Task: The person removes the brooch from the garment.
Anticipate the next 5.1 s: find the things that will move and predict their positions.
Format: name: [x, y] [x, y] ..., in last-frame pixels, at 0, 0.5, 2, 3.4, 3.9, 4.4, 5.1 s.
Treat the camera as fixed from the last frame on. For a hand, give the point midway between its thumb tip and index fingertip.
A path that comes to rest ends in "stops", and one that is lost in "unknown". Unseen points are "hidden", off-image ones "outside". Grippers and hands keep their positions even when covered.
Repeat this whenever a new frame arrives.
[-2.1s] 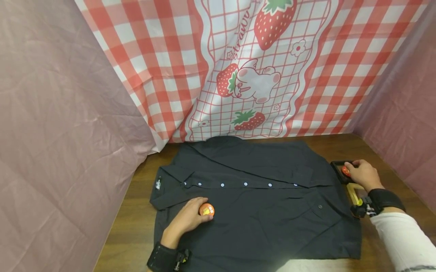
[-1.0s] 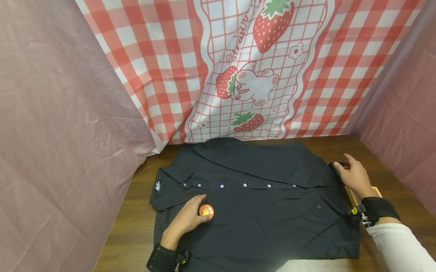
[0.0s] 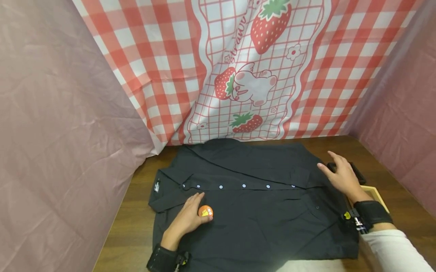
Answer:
right hand: [326, 157] [323, 159] [301, 163] [274, 168] [261, 171] [247, 174] [232, 183]

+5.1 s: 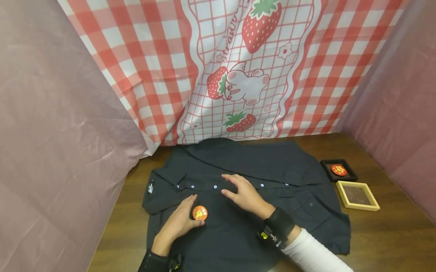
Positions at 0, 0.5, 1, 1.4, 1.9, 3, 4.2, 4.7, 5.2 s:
right hand: [226, 183] [218, 194] [214, 199] [210, 204] [206, 210] [204, 218] [205, 216] stops

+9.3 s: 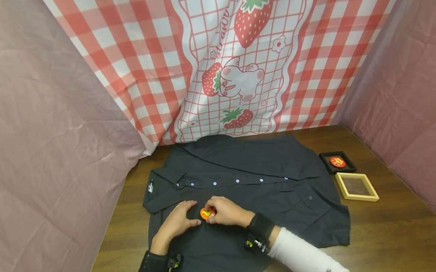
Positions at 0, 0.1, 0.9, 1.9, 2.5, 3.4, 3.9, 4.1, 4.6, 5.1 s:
orange round brooch with yellow figure: [207, 213] [207, 213] [205, 208] [204, 201] stops
left hand: [203, 211] [203, 211] [203, 202] [205, 196] stops
right hand: [211, 216] [211, 215] [209, 210] [209, 202] stops

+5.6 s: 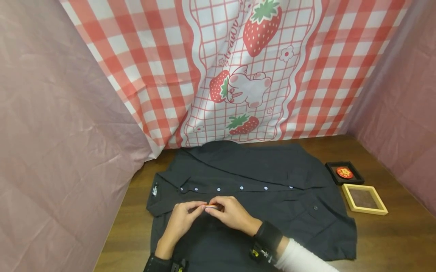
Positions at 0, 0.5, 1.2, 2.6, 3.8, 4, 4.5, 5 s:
orange round brooch with yellow figure: [211, 206] [211, 207] [212, 208] [213, 204] [219, 201] [220, 200] [222, 198] [226, 196]
right hand: [211, 208] [212, 206] [214, 210] [217, 208] [222, 206] [223, 205] [225, 202] [229, 200]

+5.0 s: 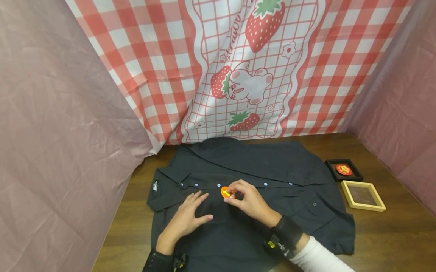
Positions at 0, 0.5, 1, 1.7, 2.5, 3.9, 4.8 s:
orange round brooch with yellow figure: [226, 192] [230, 191] [237, 190] [249, 186] [261, 182] [298, 172] [312, 171]
right hand: [229, 196] [233, 194] [240, 193] [251, 190] [263, 185] [300, 175] [313, 173]

